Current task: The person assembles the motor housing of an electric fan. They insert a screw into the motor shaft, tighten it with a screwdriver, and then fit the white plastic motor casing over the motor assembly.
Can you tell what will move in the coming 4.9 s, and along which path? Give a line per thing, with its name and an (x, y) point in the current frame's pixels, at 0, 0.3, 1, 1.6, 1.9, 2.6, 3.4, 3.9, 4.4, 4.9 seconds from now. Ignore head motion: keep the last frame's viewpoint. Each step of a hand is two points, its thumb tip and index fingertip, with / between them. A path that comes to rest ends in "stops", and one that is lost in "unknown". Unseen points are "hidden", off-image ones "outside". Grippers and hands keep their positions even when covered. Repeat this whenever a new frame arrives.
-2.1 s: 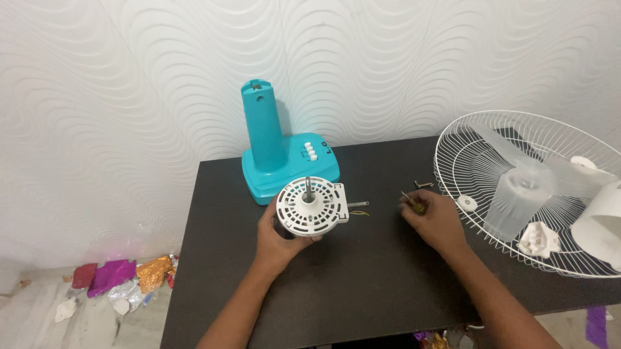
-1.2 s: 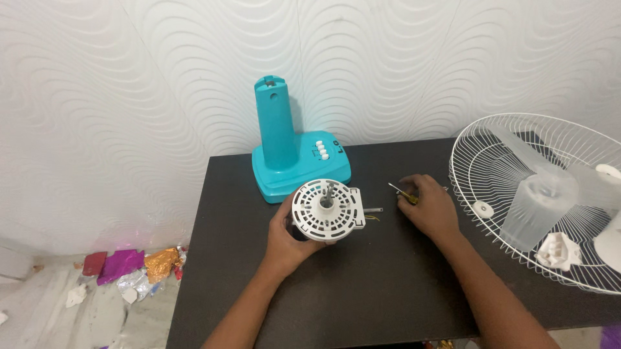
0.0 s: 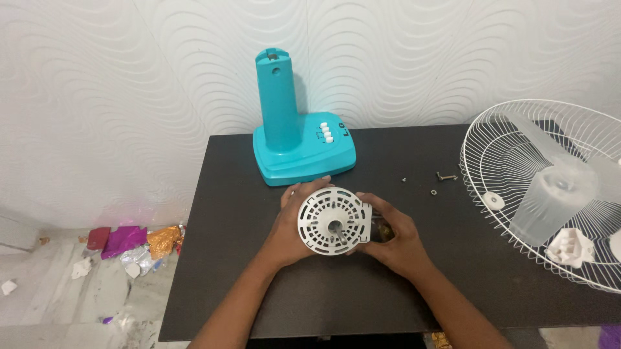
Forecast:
fan motor with round white slotted cover: (332, 221) (332, 220) (323, 208) (322, 207) (324, 208) (341, 189) (341, 196) (338, 197) (349, 210) (349, 207)
yellow-handled screwdriver: (383, 229) (384, 228) (435, 197) (426, 171) (427, 171) (420, 211) (434, 210) (415, 211) (399, 195) (400, 196)
small metal screw: (439, 175) (439, 175) hidden hidden hidden (394, 197) (403, 196) (376, 198) (367, 195) (368, 201)
left hand: (343, 247)/(327, 180) (339, 239)/(327, 186) (338, 235)/(310, 174) (336, 234)/(309, 176) (339, 233)/(311, 175) (354, 207)/(323, 160) (357, 217)/(327, 166) (354, 222)/(337, 175) (360, 233)/(346, 181) (361, 232)/(345, 183)
right hand: (350, 249)/(361, 194) (352, 247)/(360, 194) (421, 194)/(425, 186) (439, 179)/(440, 177) (431, 180)/(438, 177) (397, 201)/(396, 194) (404, 203)/(409, 193) (383, 207)/(382, 198) (374, 200)/(374, 194) (375, 206)/(378, 200)

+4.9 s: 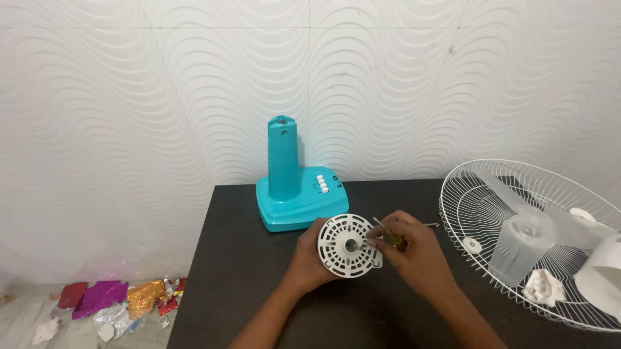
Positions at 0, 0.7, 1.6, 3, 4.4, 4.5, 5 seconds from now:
yellow-handled screwdriver: (391, 235) (370, 234) (374, 236) (369, 230) (364, 229) (365, 230) (360, 233)
right hand: (370, 244)/(372, 239) (358, 237)/(361, 231) (360, 239)/(359, 221) (357, 234)/(356, 225) (362, 230)/(359, 220) (363, 232)/(358, 221) (363, 237)/(357, 225)

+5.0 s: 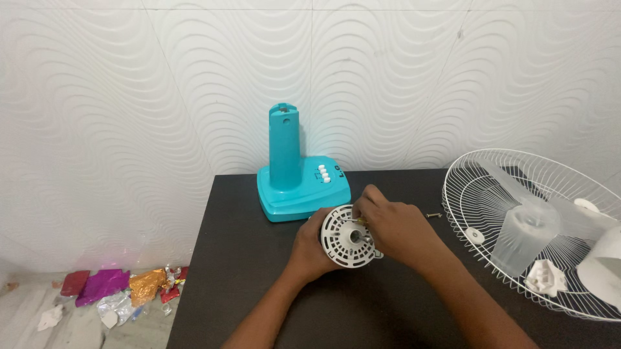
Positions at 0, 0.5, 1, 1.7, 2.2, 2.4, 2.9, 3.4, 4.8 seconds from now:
yellow-handled screwdriver: (365, 222) (370, 229) (395, 224) (398, 223) (379, 230) (389, 237) (392, 236) (391, 238) (399, 246)
right hand: (367, 226)/(362, 215) (357, 229)/(359, 218) (385, 231)/(379, 216) (405, 238)/(383, 223) (385, 238)/(389, 229) (392, 247)/(392, 228) (390, 248)/(394, 230) (391, 250)/(397, 234) (401, 260)/(409, 241)

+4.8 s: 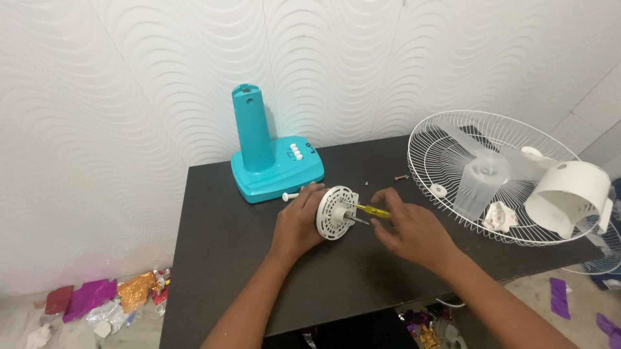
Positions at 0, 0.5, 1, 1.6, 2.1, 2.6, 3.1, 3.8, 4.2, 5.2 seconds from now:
right hand: (376, 222)/(381, 204) (374, 216)/(379, 196) (376, 213)/(380, 197) (374, 216)/(377, 203) (374, 219)/(375, 205) (368, 216)/(367, 203) (374, 219)/(378, 201) (377, 215)/(376, 201) (373, 215)/(375, 203) (369, 210)/(388, 212)

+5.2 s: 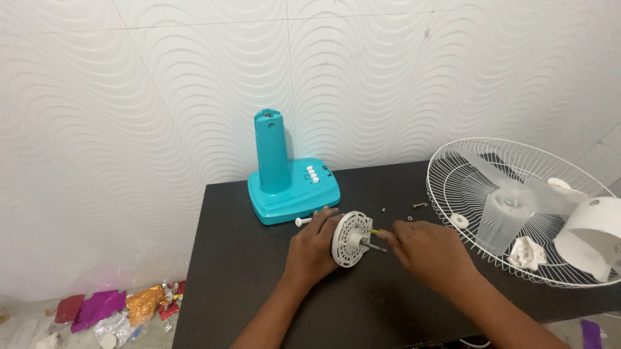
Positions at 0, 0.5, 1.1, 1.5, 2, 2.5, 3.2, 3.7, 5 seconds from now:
fan motor with round white slotted cover: (350, 239) (349, 240) (350, 239) (338, 230) (324, 221) (326, 222) (327, 222) (327, 225) (337, 234)
yellow-handled screwdriver: (378, 234) (374, 234) (379, 241) (400, 242) (393, 229) (410, 251) (410, 251) (410, 251) hidden
small metal screw: (426, 205) (426, 205) (426, 205) (426, 205) hidden hidden hidden (382, 207) (354, 232)
left hand: (353, 248)/(341, 218) (352, 249)/(341, 217) (350, 247)/(342, 217) (346, 243)/(325, 207) (341, 237)/(316, 205) (343, 239)/(318, 206) (342, 239)/(317, 205) (342, 248)/(323, 207) (350, 252)/(328, 211)
right hand: (385, 237)/(404, 241) (382, 238)/(397, 240) (388, 244)/(402, 250) (405, 252)/(419, 249) (394, 221)/(399, 218) (435, 212)/(436, 206) (429, 215)/(432, 208) (388, 214)/(387, 208) (358, 239)/(361, 231)

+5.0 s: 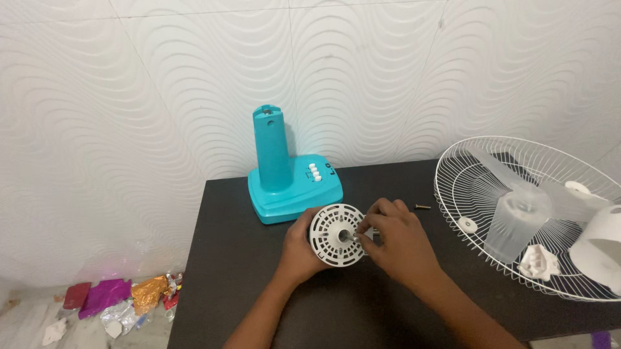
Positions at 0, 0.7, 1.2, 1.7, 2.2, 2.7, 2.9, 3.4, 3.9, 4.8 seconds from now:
fan motor with round white slotted cover: (339, 236) (333, 228) (334, 228) (334, 228) (336, 230) (339, 231) (342, 234) (350, 243) stops
yellow-handled screwdriver: hidden (414, 253) (382, 230) (377, 229) (376, 232) (383, 236) (385, 240) (389, 256) (391, 260) (383, 257)
left hand: (351, 254)/(330, 211) (344, 245)/(321, 208) (345, 246)/(322, 207) (345, 247)/(321, 209) (347, 247)/(323, 208) (348, 249)/(326, 209) (349, 249)/(329, 209) (352, 254)/(342, 217) stops
right hand: (360, 241)/(363, 233) (416, 260)/(422, 252) (403, 242)/(388, 225) (403, 241)/(383, 224) (386, 243)/(390, 234) (389, 245)/(397, 235) (390, 247)/(406, 244) (396, 263)/(403, 257) (388, 270)/(396, 252) (388, 270)/(388, 259)

